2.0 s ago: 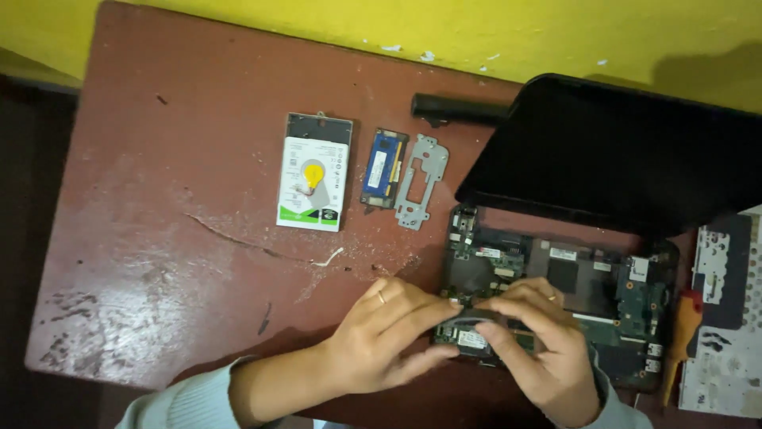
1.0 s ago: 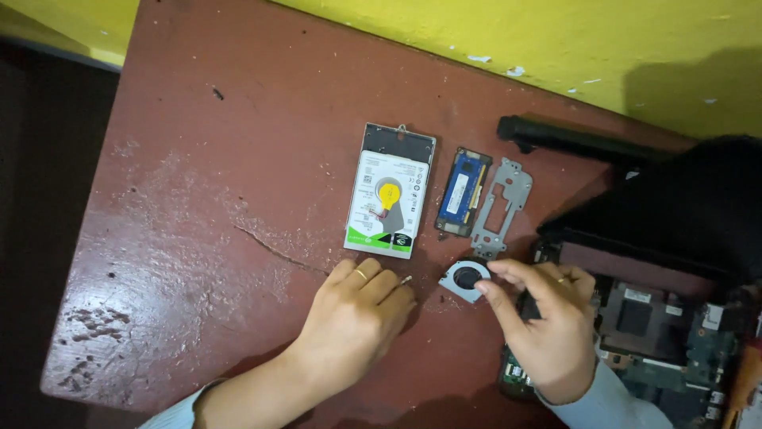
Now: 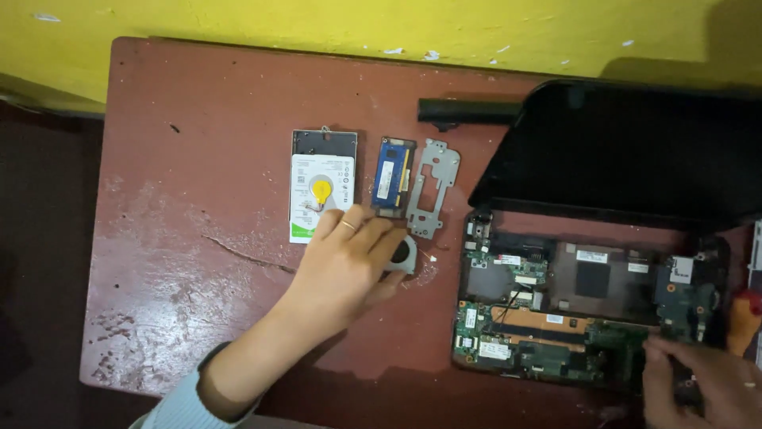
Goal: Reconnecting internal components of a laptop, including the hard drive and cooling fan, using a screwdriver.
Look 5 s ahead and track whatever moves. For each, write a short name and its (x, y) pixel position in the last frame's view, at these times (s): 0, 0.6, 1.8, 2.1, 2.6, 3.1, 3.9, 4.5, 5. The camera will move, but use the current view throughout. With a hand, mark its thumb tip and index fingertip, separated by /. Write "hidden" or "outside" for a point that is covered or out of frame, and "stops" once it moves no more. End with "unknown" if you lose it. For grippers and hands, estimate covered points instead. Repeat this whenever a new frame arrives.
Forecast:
small silver cooling fan: (401, 254) (376, 257) stops
left hand: (398, 270)/(399, 233) (384, 284)/(371, 250) (364, 276)/(361, 282) (419, 316)/(413, 307) (497, 365)/(472, 328) (503, 344)/(475, 339) (515, 349)/(497, 348) (485, 300)/(488, 296) (486, 289)/(494, 289)
right hand: (649, 344)/(646, 334) (632, 360)/(634, 355) (637, 360)/(637, 353) (636, 360)/(640, 356) (629, 356)/(626, 359) (622, 354)/(620, 356) (625, 358)/(623, 356) (623, 354)/(621, 355) (626, 363)/(622, 361)

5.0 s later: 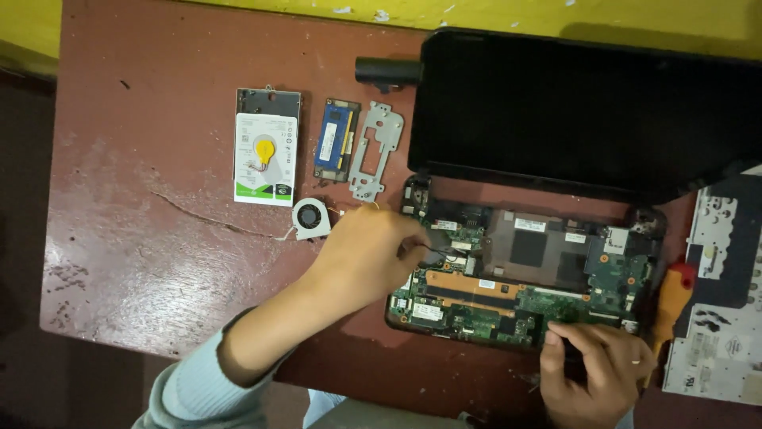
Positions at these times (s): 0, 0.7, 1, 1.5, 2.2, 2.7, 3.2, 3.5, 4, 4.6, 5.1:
thin black laptop wire: (438, 253) (439, 253) (445, 252) (447, 256) (441, 257) (443, 254) (440, 263) (438, 266) (440, 266) (438, 268) (437, 261)
left hand: (419, 250)/(429, 250) (418, 253)/(431, 253) (430, 256)/(436, 254) (426, 261)/(439, 256) (407, 264)/(424, 253) (431, 255)/(426, 259) (425, 257)/(416, 262) (413, 264)/(421, 267) (420, 267)/(424, 262) (384, 280)/(416, 269) (383, 284)/(407, 275)
right hand: (552, 327)/(552, 326) (549, 331)/(550, 327) (548, 334)/(550, 328) (551, 335)/(551, 329) (549, 334)/(550, 328) (549, 333)/(549, 329) (553, 335)/(551, 328) (553, 336)/(550, 329) (550, 335)/(549, 328) (550, 333)/(548, 327) (662, 323)/(689, 318)

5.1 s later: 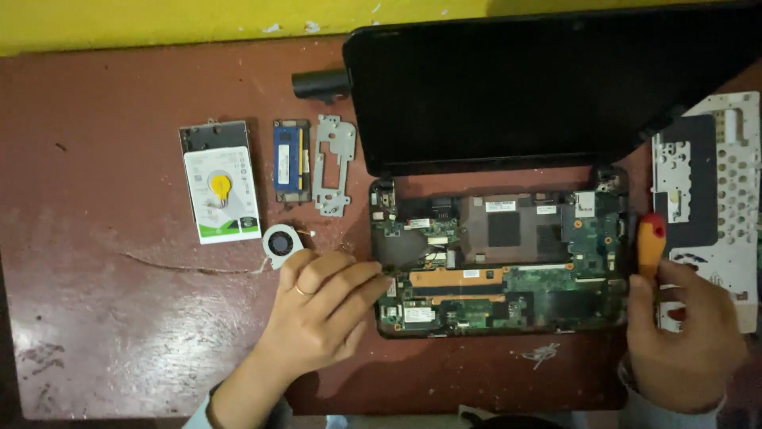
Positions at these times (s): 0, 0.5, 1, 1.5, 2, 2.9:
orange screwdriver with red cap: (649, 253) (650, 252) (658, 247) (712, 258) (603, 342) (501, 355)
left hand: (363, 296)/(386, 282) (381, 325)/(378, 266) (378, 322)/(375, 265) (391, 350)/(389, 276) (388, 343)/(381, 261) (389, 345)/(382, 263)
right hand: (644, 272)/(668, 263) (652, 269)/(678, 257) (654, 263)/(676, 251) (688, 263)/(717, 236) (575, 339)/(576, 328) (480, 347)/(517, 334)

